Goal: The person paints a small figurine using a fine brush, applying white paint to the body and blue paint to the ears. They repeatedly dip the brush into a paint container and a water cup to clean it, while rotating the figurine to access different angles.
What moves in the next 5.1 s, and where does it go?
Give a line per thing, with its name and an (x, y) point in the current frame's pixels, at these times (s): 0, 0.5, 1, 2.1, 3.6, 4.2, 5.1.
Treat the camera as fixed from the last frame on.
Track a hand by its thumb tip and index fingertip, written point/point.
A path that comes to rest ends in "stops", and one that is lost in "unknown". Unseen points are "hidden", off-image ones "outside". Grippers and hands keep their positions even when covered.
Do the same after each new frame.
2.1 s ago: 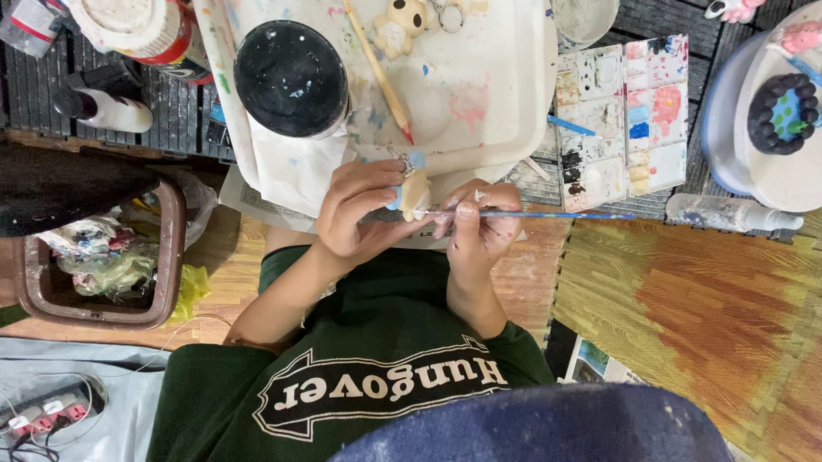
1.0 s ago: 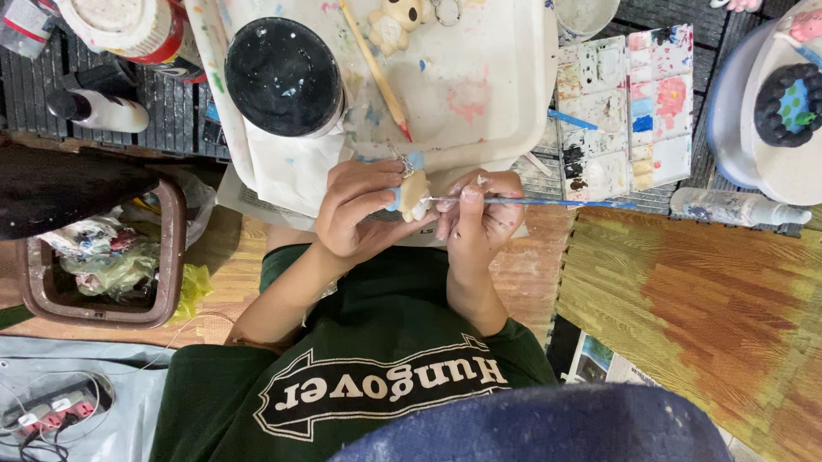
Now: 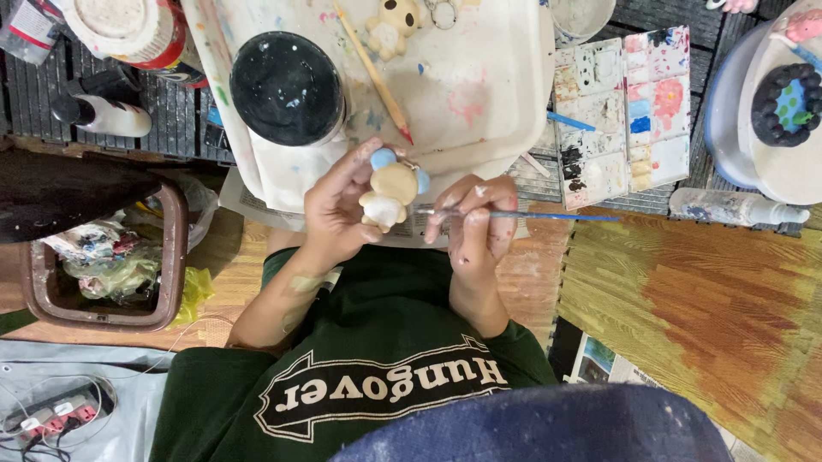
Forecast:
fine blue-handled paintbrush: (516, 214) (540, 182) (521, 145) (538, 157) (543, 167) (525, 154) (526, 183)
left hand: (374, 240)/(375, 139) (345, 213)/(393, 149) (350, 203)/(394, 152) (354, 199)/(393, 149) (361, 196)/(394, 146) (359, 198)/(395, 146) (364, 195)/(391, 139)
right hand: (479, 211)/(473, 198) (427, 199)/(437, 191) (412, 189)/(420, 186) (422, 184)/(430, 187) (418, 190)/(430, 182) (411, 191)/(421, 187) (400, 197)/(413, 193)

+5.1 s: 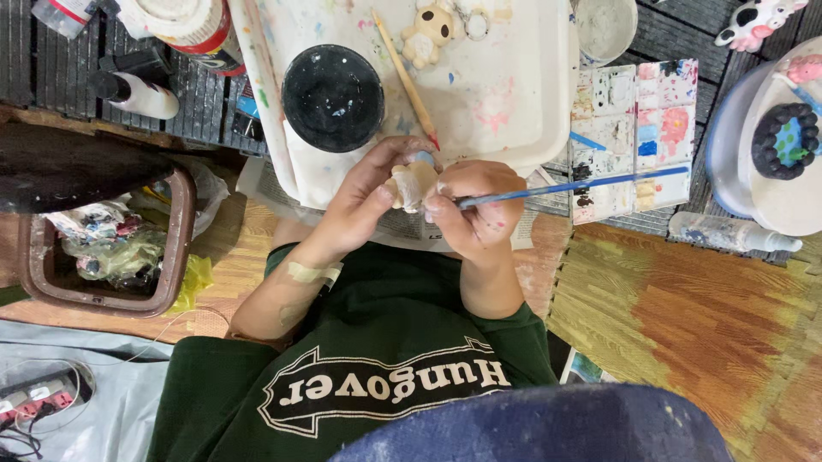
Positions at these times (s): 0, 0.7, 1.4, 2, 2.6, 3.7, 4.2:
fine blue-handled paintbrush: (552, 189) (558, 204) (587, 179) (567, 222) (535, 228) (541, 219) (658, 247)
left hand: (390, 191)/(415, 140) (393, 190)/(414, 138) (391, 189)/(413, 138) (431, 229)/(391, 167) (436, 225)/(383, 178) (440, 220)/(390, 182) (410, 218)/(387, 130)
right hand: (429, 195)/(441, 192) (437, 191)/(452, 193) (488, 168)/(485, 174) (517, 206)/(522, 202) (469, 205)/(486, 205) (466, 209)/(481, 209) (645, 211)/(635, 212)

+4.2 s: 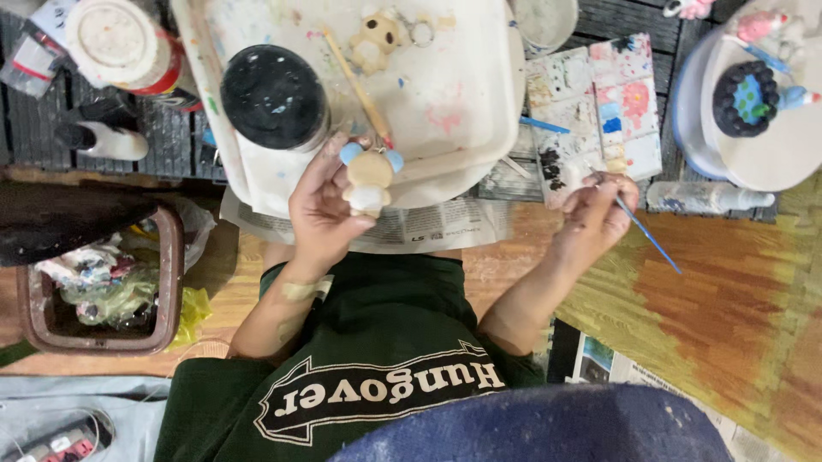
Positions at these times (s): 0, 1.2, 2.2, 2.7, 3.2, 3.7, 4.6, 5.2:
cream figurine with blue ears: (369, 177) (369, 177) (390, 177) stops
fine blue-handled paintbrush: (632, 217) (618, 202) (517, 209) (501, 202) (513, 199) (502, 209) (502, 184) (503, 184)
left hand: (374, 219)/(341, 138) (321, 195)/(377, 136) (399, 225)/(364, 148) (402, 215)/(360, 154) stops
right hand: (614, 182)/(605, 185) (603, 182)/(597, 184) (485, 196)/(490, 193) (452, 190)/(461, 187) (471, 180)/(478, 179) (444, 197)/(456, 190) (453, 175)/(458, 173) (461, 175)/(466, 171)

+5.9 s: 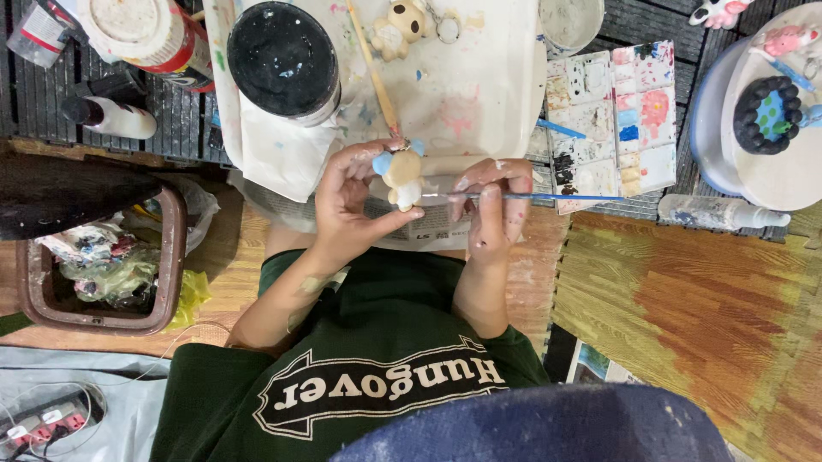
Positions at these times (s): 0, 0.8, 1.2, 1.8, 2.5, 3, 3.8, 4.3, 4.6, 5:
cream figurine with blue ears: (402, 175) (401, 174) (401, 176) (404, 175) (405, 176) (405, 175) (405, 174) (397, 170) (379, 176) (410, 192)
fine blue-handled paintbrush: (523, 195) (511, 196) (515, 193) (515, 202) (513, 211) (515, 218) (518, 203) (568, 196) (579, 194) (506, 213)
left hand: (418, 217)/(380, 153) (417, 215)/(379, 152) (417, 216)/(381, 153) (417, 216)/(384, 155) (418, 215)/(385, 154) (420, 217)/(388, 155) (419, 215)/(387, 152) (403, 216)/(373, 135) (328, 190)/(382, 140) (394, 228)/(402, 140)
right hand: (491, 187)/(490, 177) (471, 186)/(471, 173) (481, 179)/(481, 169) (469, 188)/(472, 180) (463, 194)/(470, 184) (468, 201)/(475, 190) (476, 187)/(484, 170) (546, 172)/(545, 168) (573, 175)/(572, 167) (492, 185)/(485, 181)

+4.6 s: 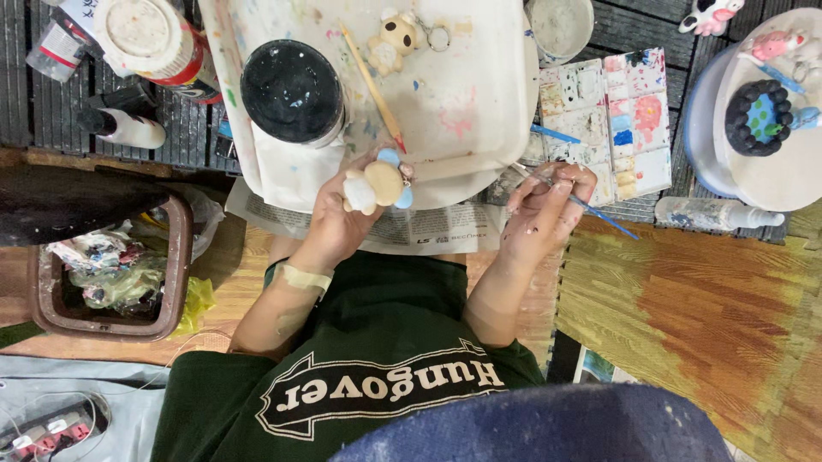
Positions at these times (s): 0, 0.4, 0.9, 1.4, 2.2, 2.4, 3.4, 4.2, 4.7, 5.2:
cream figurine with blue ears: (378, 185) (407, 198) (400, 198) (418, 201) (435, 215) (434, 214) (434, 191) (424, 188) stops
fine blue-handled paintbrush: (573, 199) (502, 218) (486, 233) (486, 218) (478, 209) (475, 208) (618, 230) (630, 236) (521, 232) (518, 258)
left hand: (328, 198)/(381, 151) (391, 233)/(398, 149) (360, 212)/(401, 151) (424, 244)/(377, 138) (431, 243)/(436, 184) (431, 242)/(433, 183) (441, 213)/(431, 166) (431, 211)/(419, 164) (429, 216)/(405, 165) (430, 210)/(404, 165)
right hand: (565, 180)/(564, 173) (487, 191)/(480, 188) (435, 219)/(471, 208) (449, 201)/(466, 185) (463, 208)/(438, 187) (462, 205)/(436, 184) (603, 209)/(605, 209) (615, 215)/(614, 213) (508, 227)/(506, 219) (483, 243)/(488, 230)

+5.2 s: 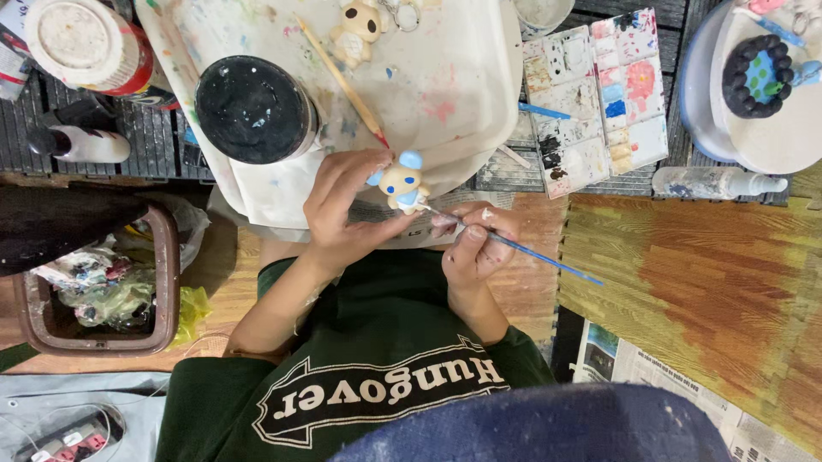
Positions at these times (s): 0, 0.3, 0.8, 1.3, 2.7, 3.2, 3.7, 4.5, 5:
cream figurine with blue ears: (402, 184) (402, 183) (401, 184) (400, 183) (371, 166) (372, 172) stops
fine blue-handled paintbrush: (511, 244) (507, 243) (506, 244) (514, 234) (510, 215) (477, 226) (473, 223) (474, 223) (480, 215)
left hand: (416, 201)/(381, 157) (415, 201)/(383, 159) (415, 201)/(380, 160) (416, 202)/(380, 156) (380, 214)/(357, 128) (382, 221)/(362, 132) stops
right hand: (474, 231)/(479, 216) (470, 227)/(476, 215) (473, 227)/(477, 216) (486, 223)/(485, 210) (486, 207)/(483, 199) (443, 216)/(456, 207) (436, 214)/(449, 201) (441, 217)/(454, 206) (446, 205)/(459, 194)

